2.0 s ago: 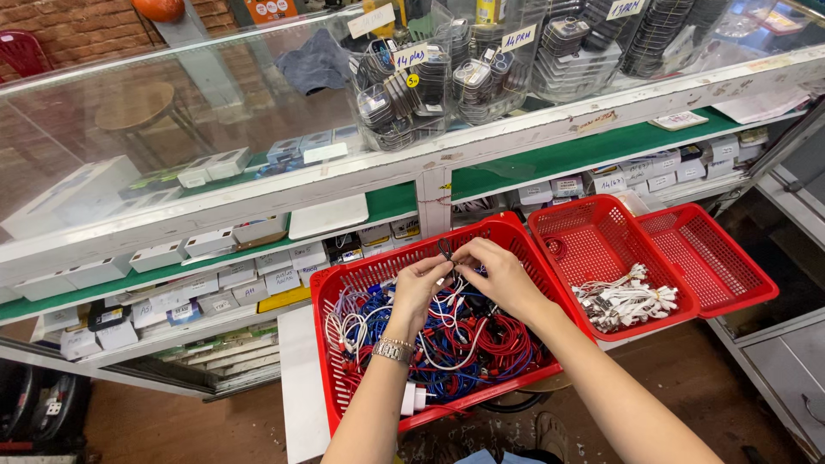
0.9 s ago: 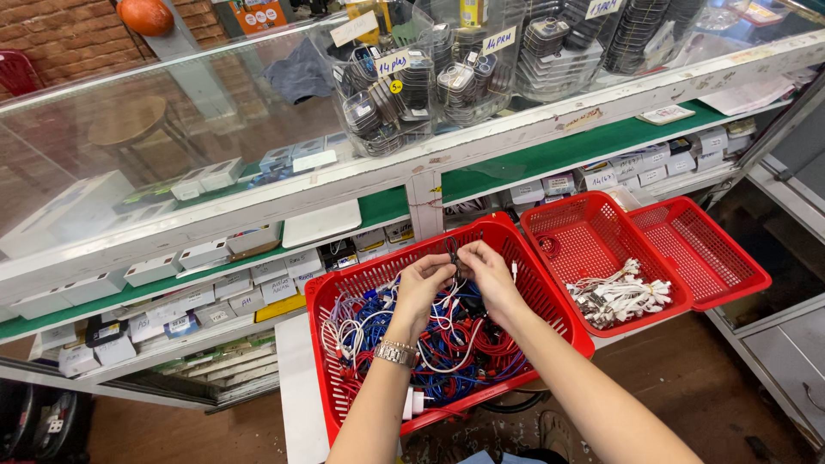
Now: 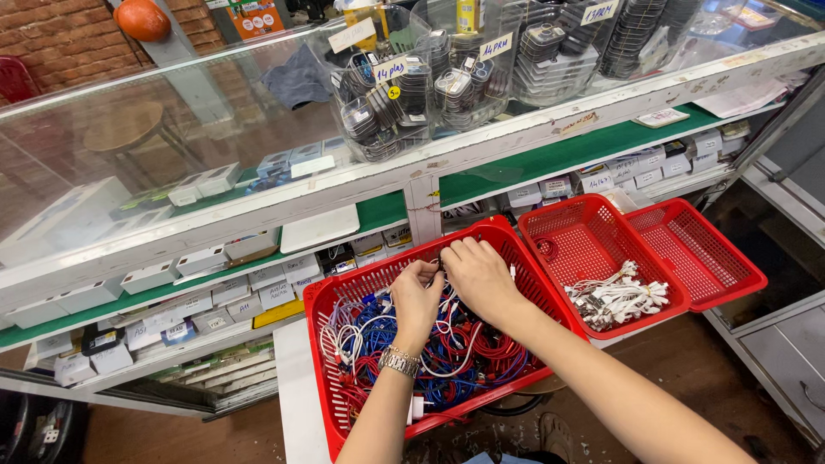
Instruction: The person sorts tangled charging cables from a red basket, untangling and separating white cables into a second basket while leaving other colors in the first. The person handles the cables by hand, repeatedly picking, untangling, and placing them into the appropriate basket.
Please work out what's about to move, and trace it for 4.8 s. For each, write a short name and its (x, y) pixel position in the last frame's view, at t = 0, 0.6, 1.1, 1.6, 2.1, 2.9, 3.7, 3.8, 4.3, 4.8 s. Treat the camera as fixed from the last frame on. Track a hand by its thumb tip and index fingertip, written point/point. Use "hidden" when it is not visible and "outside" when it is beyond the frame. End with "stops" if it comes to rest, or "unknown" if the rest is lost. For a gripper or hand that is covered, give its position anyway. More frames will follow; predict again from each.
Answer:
small black coiled cable: (437, 267) (449, 266) (471, 269) (440, 286) (331, 341) (345, 315) hidden hidden hidden hidden
small black coiled cable: hidden hidden hidden hidden hidden hidden (491, 288) (495, 304) (487, 286) (503, 266)
left hand: (441, 272)/(434, 269) (446, 269)/(444, 263) (466, 275)/(461, 248) (443, 291)/(440, 286) (348, 325)/(328, 325) (351, 313)/(356, 318) (422, 286)/(416, 282) (443, 288)/(440, 286) (489, 298)/(487, 292) (501, 271)/(504, 271)
right hand: (449, 268)/(451, 262) (460, 260)/(458, 271) (487, 243)/(492, 242) (473, 274)/(464, 274) (488, 287)/(483, 286) (494, 339)/(490, 343) (495, 293)/(491, 289) (498, 307)/(494, 302) (489, 278)/(486, 281) (512, 260)/(507, 261)

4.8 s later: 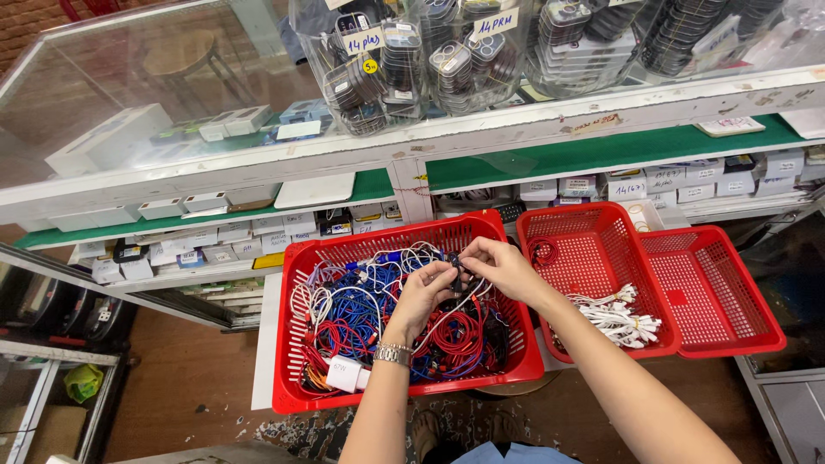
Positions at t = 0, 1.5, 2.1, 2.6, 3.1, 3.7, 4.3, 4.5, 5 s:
small black coiled cable: (456, 266) (449, 257) (372, 264) (278, 305) (284, 304) hidden hidden hidden hidden
small black coiled cable: hidden hidden hidden hidden hidden (445, 281) (459, 258) (459, 258) (465, 259)
left hand: (451, 271)/(457, 271) (449, 263)/(443, 259) (381, 260)/(383, 256) (297, 300)/(283, 298) (317, 305)/(294, 296) (434, 296)/(432, 294) (457, 267)/(457, 257) (465, 263)/(457, 253) (462, 258)/(464, 258)
right hand: (465, 262)/(463, 261) (466, 243)/(458, 243) (447, 282)/(435, 272) (373, 336)/(377, 337) (373, 347)/(378, 341) (461, 300)/(452, 282) (471, 253)/(466, 245) (467, 256)/(470, 255) (472, 252)/(472, 250)

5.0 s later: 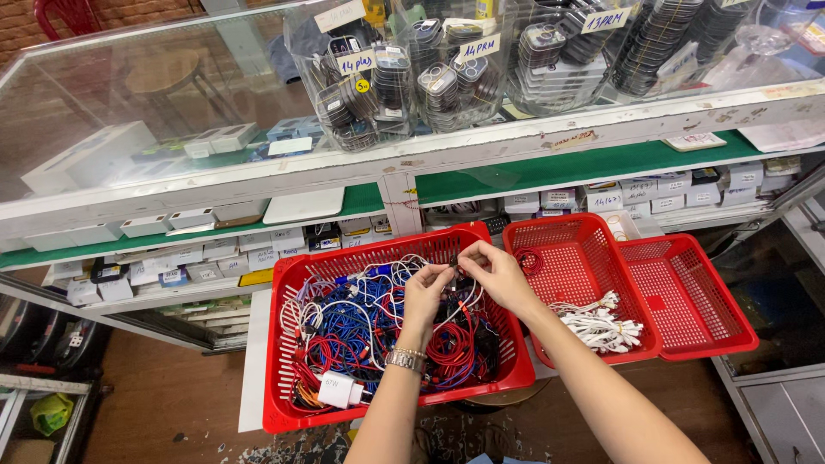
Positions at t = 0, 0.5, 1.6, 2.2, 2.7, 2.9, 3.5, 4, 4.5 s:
small black coiled cable: (455, 268) (443, 270) (371, 282) (284, 311) (289, 304) hidden hidden hidden hidden
small black coiled cable: hidden hidden hidden hidden hidden (445, 287) (438, 260) (446, 259) (443, 254)
left hand: (452, 268)/(454, 267) (438, 260)/(442, 262) (393, 279)/(391, 273) (297, 312)/(283, 309) (316, 314)/(300, 300) (359, 292)/(348, 279) (428, 271)/(442, 272) (442, 262)/(446, 259) (445, 258)/(449, 252)
right hand: (462, 261)/(461, 259) (451, 271)/(454, 270) (449, 262)/(445, 258) (372, 364)/(375, 354) (385, 351)/(392, 343) (442, 294)/(443, 288) (450, 271)/(453, 265) (454, 266)/(459, 259) (464, 253)/(459, 253)

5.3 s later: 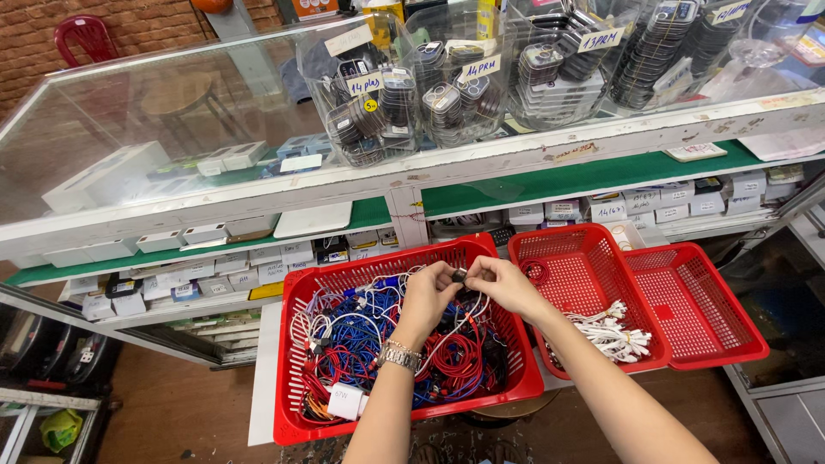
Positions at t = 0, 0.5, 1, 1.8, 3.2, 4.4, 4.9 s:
small black coiled cable: (459, 277) (425, 266) (432, 268) (293, 312) hidden hidden hidden
small black coiled cable: hidden hidden hidden hidden (379, 335) (357, 309) (379, 274)
left hand: (459, 286)/(453, 277) (433, 264)/(428, 266) (435, 277)/(430, 263) (302, 308)/(296, 303) (360, 327)/(372, 330) (351, 317)/(356, 311) (386, 270)/(391, 266)
right hand: (465, 281)/(469, 281) (458, 287)/(464, 283) (450, 272)/(445, 265) (430, 275)/(427, 277) (390, 333)/(386, 331) (367, 300)/(366, 305) (453, 236)/(459, 253)

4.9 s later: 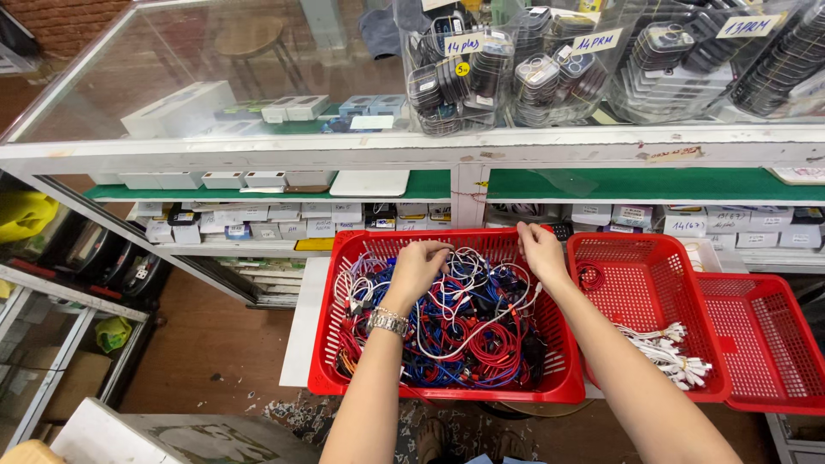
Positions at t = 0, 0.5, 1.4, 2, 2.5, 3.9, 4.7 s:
small black coiled cable: (438, 253) (481, 244) (466, 243) (364, 261) (382, 247) hidden hidden
left hand: (447, 250)/(451, 246) (490, 243)/(494, 243) (464, 238)/(462, 248) (374, 259)/(377, 255) (398, 254)/(388, 243) (444, 299)/(448, 301) (443, 307)/(447, 309)
right hand: (518, 226)/(520, 244) (538, 225)/(536, 218) (471, 241)/(465, 243) (463, 291)/(461, 290) (499, 284)/(500, 277) (466, 341)/(467, 338) (460, 358)/(465, 349)

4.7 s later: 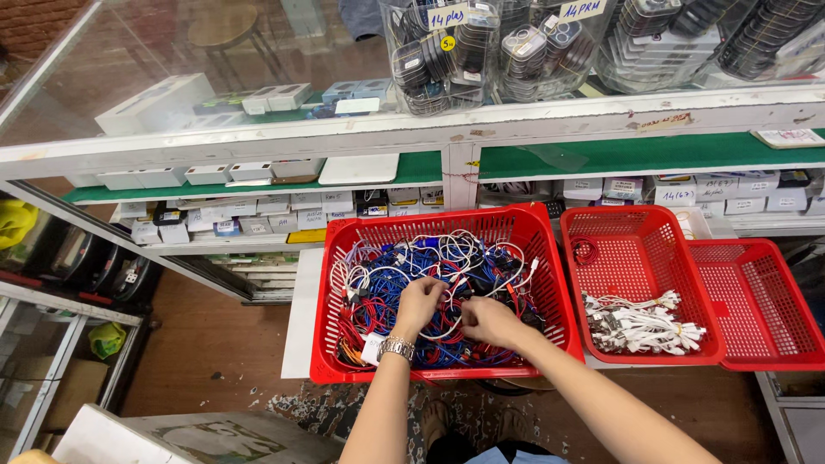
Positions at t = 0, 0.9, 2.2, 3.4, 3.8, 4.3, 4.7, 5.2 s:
small black coiled cable: (458, 309) (500, 260) (484, 242) (513, 232) (509, 228) (501, 242) (507, 248) (510, 243)
left hand: (441, 284)/(446, 286) (491, 264)/(493, 260) (483, 233)/(479, 235) (512, 220)/(512, 222) (507, 223)/(505, 223) (496, 237)/(494, 237) (501, 241)/(499, 240) (503, 237)/(502, 237)
right hand: (461, 333)/(465, 324) (506, 262)/(508, 258) (520, 265)/(515, 263) (555, 180)/(551, 182) (521, 220)/(519, 231) (513, 247)/(517, 244) (522, 241)/(516, 249) (521, 248)/(527, 252)

